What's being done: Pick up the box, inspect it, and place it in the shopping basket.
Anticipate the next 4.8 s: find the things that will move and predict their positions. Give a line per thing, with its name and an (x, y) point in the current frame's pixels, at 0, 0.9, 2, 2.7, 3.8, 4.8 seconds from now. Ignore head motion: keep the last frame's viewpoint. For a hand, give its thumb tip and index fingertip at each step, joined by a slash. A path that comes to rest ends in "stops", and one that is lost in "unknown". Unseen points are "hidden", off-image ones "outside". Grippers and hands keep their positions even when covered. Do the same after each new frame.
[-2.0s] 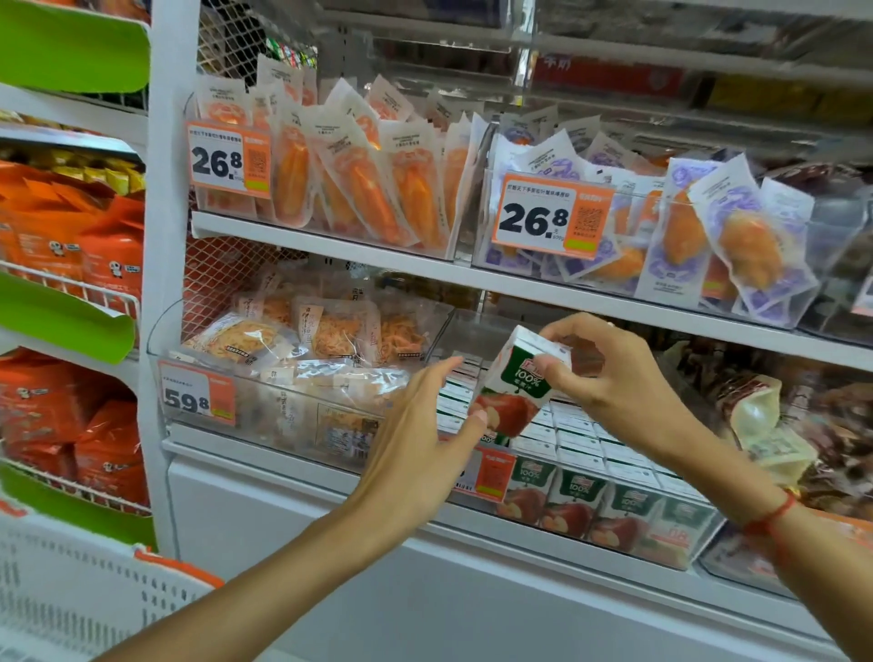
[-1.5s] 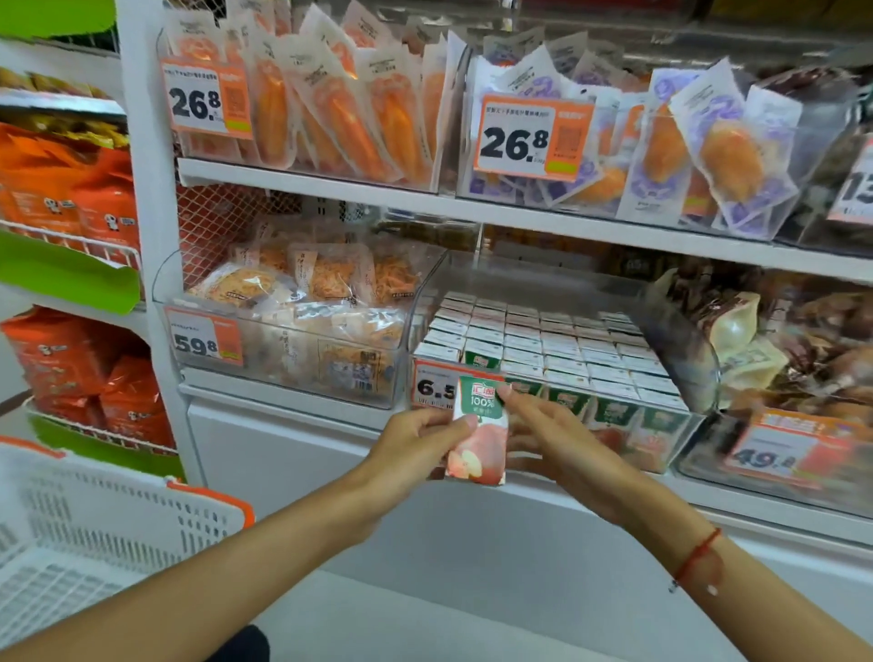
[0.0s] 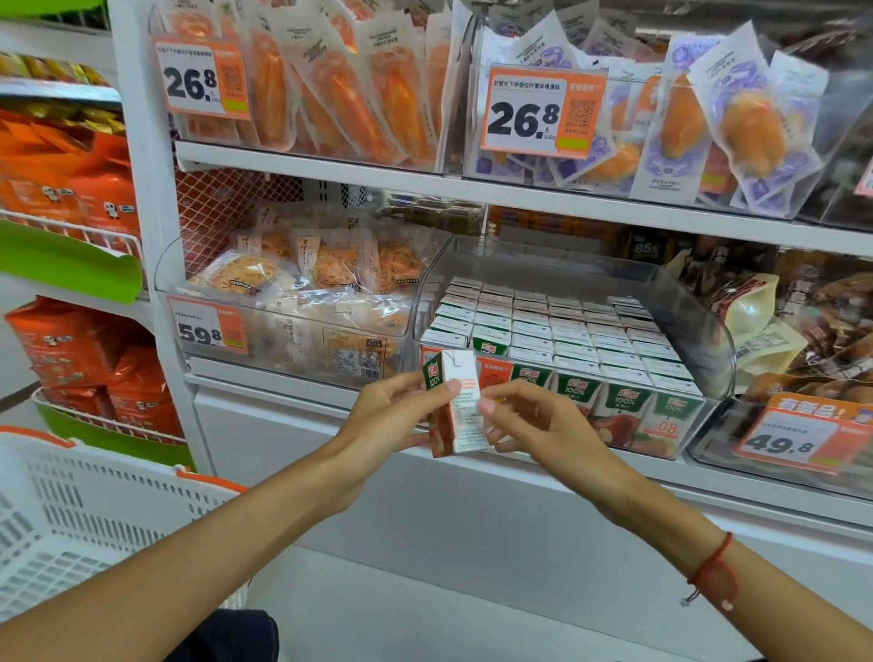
green and white apple juice box: (454, 401) (465, 411) (492, 390) (483, 411) (490, 361) (493, 321)
left hand: (456, 383)/(459, 369) (469, 399)/(465, 387) (477, 413)/(481, 363) (468, 404)/(485, 389) (494, 383)/(454, 339) (489, 333)/(511, 304)
right hand: (479, 408)/(470, 399) (461, 429)/(483, 398) (501, 415)/(490, 367) (492, 403)/(478, 370) (488, 398)/(494, 355) (541, 390)/(553, 344)

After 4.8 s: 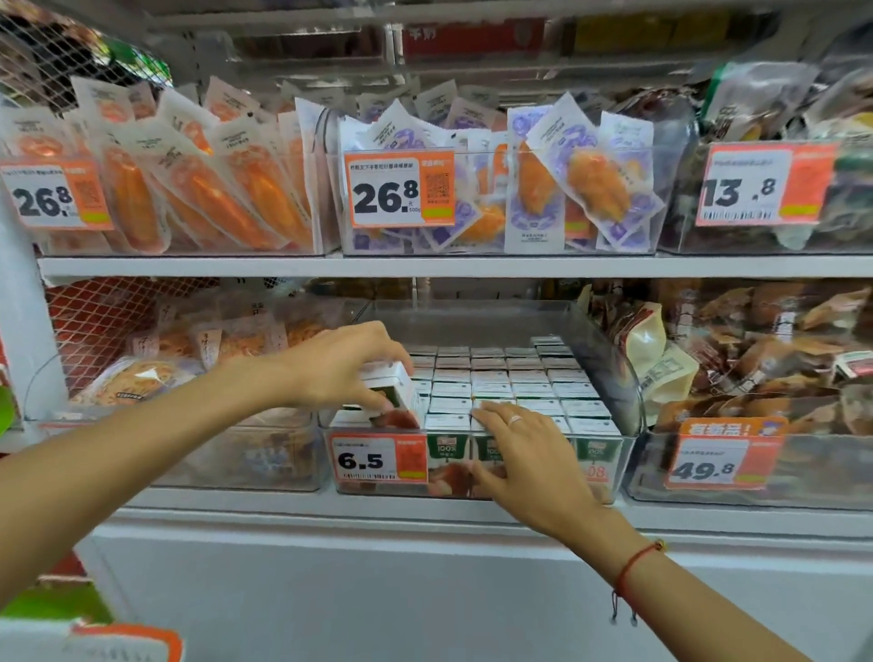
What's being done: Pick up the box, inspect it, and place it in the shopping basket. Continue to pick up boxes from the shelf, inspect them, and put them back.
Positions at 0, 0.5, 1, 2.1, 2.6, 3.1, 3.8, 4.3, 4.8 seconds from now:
green and white apple juice box: (391, 396) (408, 422) stops
green and white juice box with orange fruit picture: (413, 405) (413, 405) (408, 401) (420, 344) (394, 398) (104, 420) outside outside outside
left hand: (394, 406)/(416, 370) (404, 417)/(415, 411) (408, 409)/(416, 395) (393, 316)/(404, 314) (402, 414)/(369, 344) (113, 431)/(131, 398) outside outside outside
right hand: (462, 456)/(469, 403) (467, 457)/(470, 403) (469, 457)/(472, 403) (461, 409)/(456, 387) (425, 450)/(409, 398) (264, 529)/(250, 478) outside outside (195, 661)/(202, 636)

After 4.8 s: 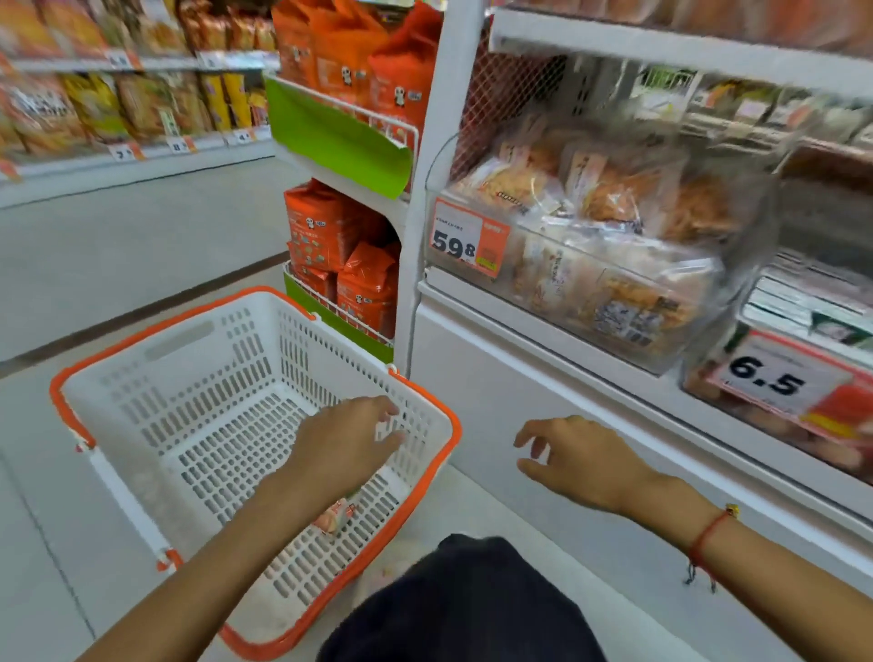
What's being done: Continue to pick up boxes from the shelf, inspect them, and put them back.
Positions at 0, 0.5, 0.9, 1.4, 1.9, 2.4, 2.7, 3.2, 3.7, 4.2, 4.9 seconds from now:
green and white apple juice box: (835, 325) (835, 325) (835, 325) (826, 332) (865, 306) outside outside outside outside outside outside
left hand: (407, 427)/(401, 403) (799, 314)/(793, 309) (856, 311)/(868, 301) (824, 345)/(839, 301) outside outside outside outside/(841, 376) (857, 366)/(853, 375) outside outside
right hand: (512, 457)/(509, 439) outside outside outside outside outside outside outside/(872, 397) outside outside outside

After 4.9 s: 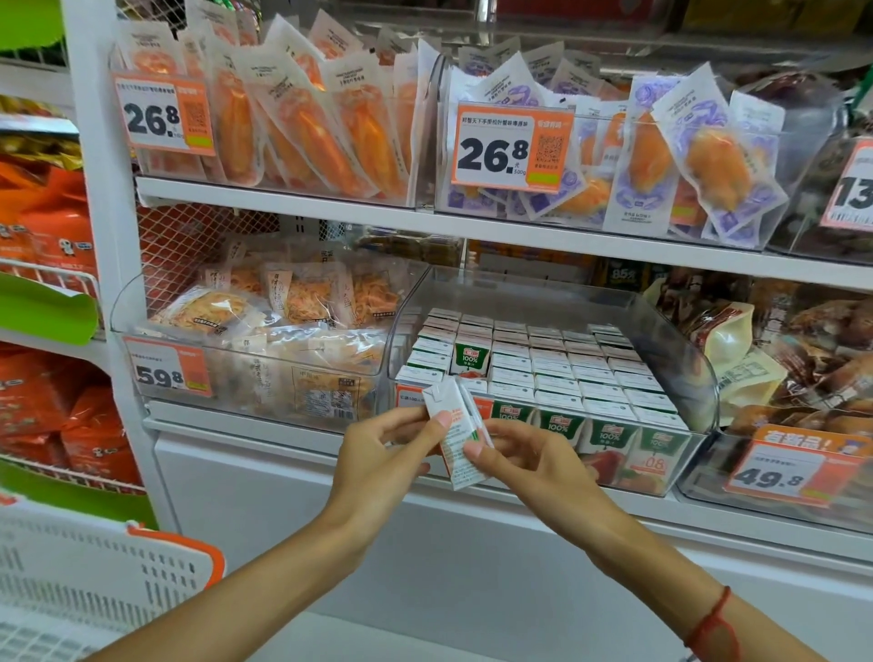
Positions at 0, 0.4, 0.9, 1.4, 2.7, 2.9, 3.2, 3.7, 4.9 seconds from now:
green and white apple juice box: (458, 431) (442, 431) (449, 416) (456, 437) (467, 451) (480, 457) (477, 463) (464, 427) (475, 331)
left hand: (446, 414)/(449, 402) (439, 418)/(439, 403) (420, 420)/(422, 398) (465, 440)/(447, 386) (457, 418)/(463, 428) (472, 428)/(474, 457) (472, 430)/(468, 472) (489, 444)/(441, 385) (479, 336)/(473, 307)
right hand: (463, 440)/(462, 427) (445, 456)/(457, 424) (450, 453)/(466, 407) (479, 445)/(470, 426) (490, 441)/(470, 426) (500, 422)/(488, 441) (500, 429)/(486, 448) (491, 431)/(472, 422) (509, 421)/(511, 374)

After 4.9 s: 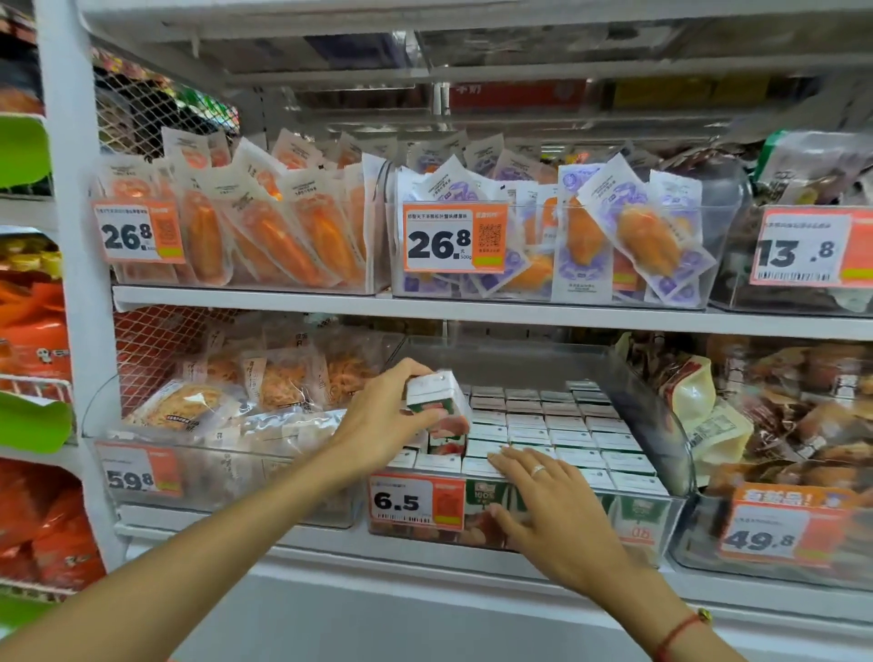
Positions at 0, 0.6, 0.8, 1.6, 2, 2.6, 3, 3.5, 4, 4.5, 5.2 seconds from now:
green and white apple juice box: (439, 408) (444, 438) stops
green and white apple juice box: (449, 422) (449, 422) (449, 422) (447, 422) (448, 405) (442, 517) (446, 550) (422, 541) (421, 559) (440, 535) (439, 537)
left hand: (446, 411)/(438, 382) (448, 445)/(460, 426) (448, 445)/(464, 439) (449, 430)/(456, 400) (448, 397)/(448, 372) (427, 463)/(424, 441) (430, 510)/(428, 489) (405, 512)/(418, 506) (427, 528)/(431, 512) (429, 513)/(444, 502) (422, 522)/(428, 501)
right hand: (485, 498)/(485, 445) (490, 504)/(485, 443) (488, 504)/(486, 444) (504, 466)/(505, 445) (505, 467)/(505, 444) (520, 429)/(482, 448) (455, 495)/(436, 523) (423, 587)/(428, 504) (437, 532)/(429, 515) (447, 599)/(440, 551) (459, 559)/(454, 540)

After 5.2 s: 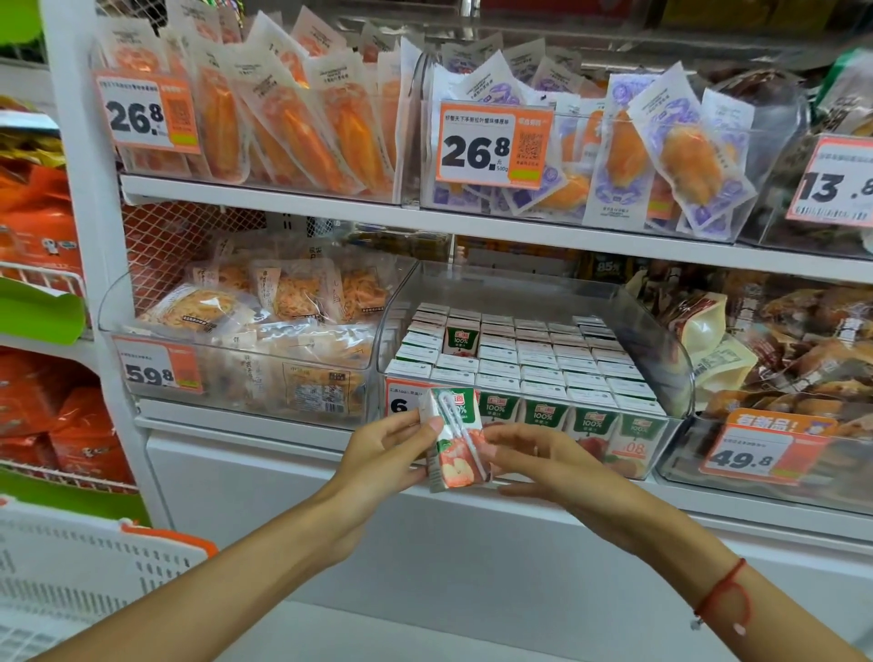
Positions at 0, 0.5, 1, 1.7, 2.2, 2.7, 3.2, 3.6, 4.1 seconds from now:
green and white apple juice box: (456, 438) (456, 429) (459, 444) (463, 434) (442, 436) (435, 439) (464, 428) (467, 433) (454, 400)
left hand: (441, 424)/(445, 408) (434, 420)/(451, 401) (459, 423)/(466, 407) (464, 471)/(468, 392) (450, 427)/(440, 398) (437, 410)/(421, 374) (442, 416)/(453, 410) (445, 419)/(448, 425) (444, 410)/(443, 395)
right hand: (475, 456)/(468, 442) (468, 460)/(469, 433) (445, 489)/(475, 439) (491, 421)/(480, 414) (434, 487)/(450, 389) (448, 486)/(439, 400) (486, 405)/(476, 420) (488, 410)/(475, 429) (463, 420)/(470, 395)

